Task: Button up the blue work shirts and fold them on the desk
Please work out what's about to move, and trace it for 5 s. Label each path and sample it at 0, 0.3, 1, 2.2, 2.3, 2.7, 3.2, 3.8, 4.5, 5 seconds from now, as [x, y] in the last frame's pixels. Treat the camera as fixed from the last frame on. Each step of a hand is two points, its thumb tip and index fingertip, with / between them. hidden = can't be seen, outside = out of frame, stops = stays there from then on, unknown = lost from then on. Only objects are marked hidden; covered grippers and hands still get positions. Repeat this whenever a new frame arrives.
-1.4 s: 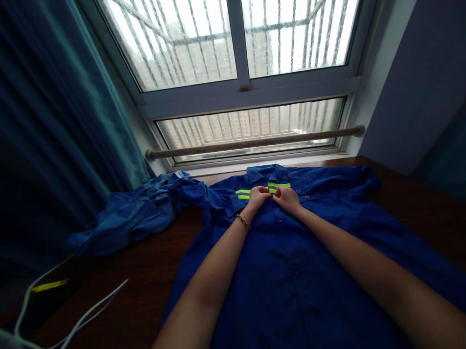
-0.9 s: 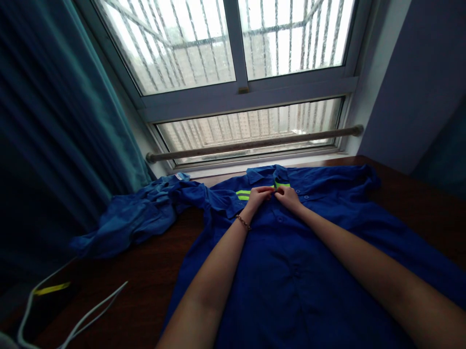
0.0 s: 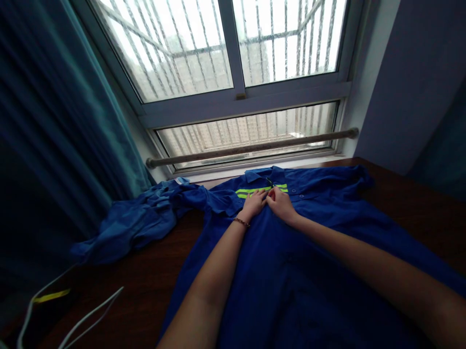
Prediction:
dark blue work shirt with neon stripes: [282, 254] [284, 253] [282, 245] stops
left hand: [269, 200]/[269, 193] [266, 195]/[267, 192] [272, 209]/[272, 207] [270, 205]/[267, 206] [270, 205]/[267, 206] [270, 204]/[269, 205] [270, 202]/[269, 202] [264, 196]/[263, 192] [277, 222]/[272, 215] [275, 221]/[271, 214]
right hand: [270, 196]/[269, 195] [269, 211]/[271, 207] [275, 211]/[273, 206] [269, 208]/[271, 210] [270, 207]/[272, 209] [271, 206]/[273, 203] [279, 191]/[282, 192] [275, 215]/[275, 216] [278, 222]/[275, 220] [278, 225]/[276, 223]

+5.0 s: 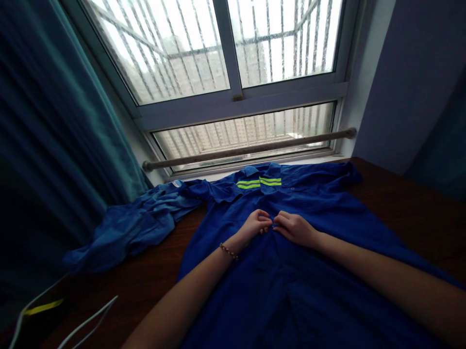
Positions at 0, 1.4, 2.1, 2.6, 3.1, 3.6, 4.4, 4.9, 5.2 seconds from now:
left hand: [274, 224]/[270, 217] [277, 224]/[274, 219] [276, 225]/[273, 219] [271, 227]/[274, 229] [279, 228]/[280, 230] [274, 225]/[278, 224] [267, 225]/[272, 226] [250, 222]/[259, 218] [250, 208]/[253, 208]
right hand: [277, 229]/[275, 227] [274, 230]/[279, 229] [275, 228]/[273, 221] [274, 228]/[275, 228] [277, 229]/[278, 229] [274, 228]/[279, 227] [283, 221]/[284, 224] [284, 208]/[290, 211] [286, 200]/[286, 201]

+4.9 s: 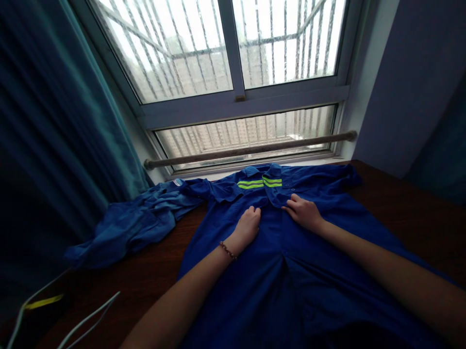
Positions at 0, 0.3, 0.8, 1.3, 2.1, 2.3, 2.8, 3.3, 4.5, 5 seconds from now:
left hand: [251, 221]/[259, 218] [250, 208]/[254, 207] [252, 204]/[256, 202] [281, 230]/[277, 228] [277, 227]/[271, 228] [276, 227]/[272, 229] [275, 230]/[274, 233] [275, 233]/[280, 235] [275, 231]/[270, 237] [276, 231]/[271, 237]
right hand: [284, 209]/[290, 211] [286, 201]/[286, 201] [275, 240]/[269, 241] [285, 222]/[283, 221] [277, 230]/[278, 234] [277, 230]/[279, 234] [278, 232]/[271, 225] [278, 233]/[279, 237] [273, 241]/[272, 238] [273, 238]/[279, 241]

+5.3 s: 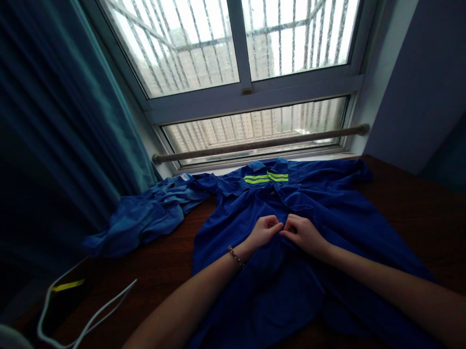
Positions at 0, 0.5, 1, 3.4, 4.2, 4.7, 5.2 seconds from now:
dark blue work shirt with neon stripes: [287, 245] [287, 246] [287, 243] hidden [182, 200] stops
left hand: [286, 225]/[279, 231] [285, 228]/[279, 236] [265, 217]/[253, 191] unknown
right hand: [281, 233]/[288, 233] [283, 232]/[281, 233] [300, 196]/[303, 189] [276, 289]/[258, 275] [277, 329]/[256, 301] unknown

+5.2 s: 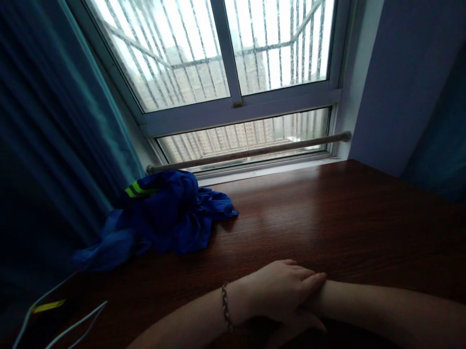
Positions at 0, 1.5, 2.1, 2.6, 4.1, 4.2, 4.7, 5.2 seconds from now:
dark blue work shirt with neon stripes: [175, 211] [207, 207] [240, 211] stops

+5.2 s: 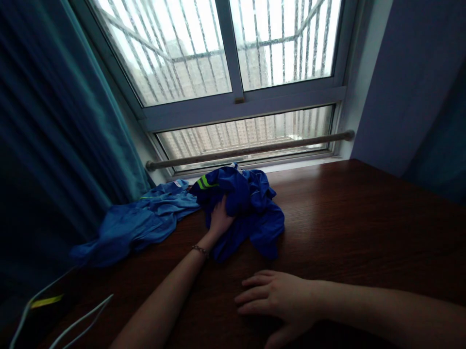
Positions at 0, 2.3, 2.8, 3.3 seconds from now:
dark blue work shirt with neon stripes: [241, 208] [281, 216] [284, 252] [288, 293]
left hand: [237, 212]/[228, 194] [240, 258]/[247, 253] unknown
right hand: outside/[238, 316] [325, 238]/[314, 233] [397, 254]/[404, 270] [366, 286]/[349, 279]

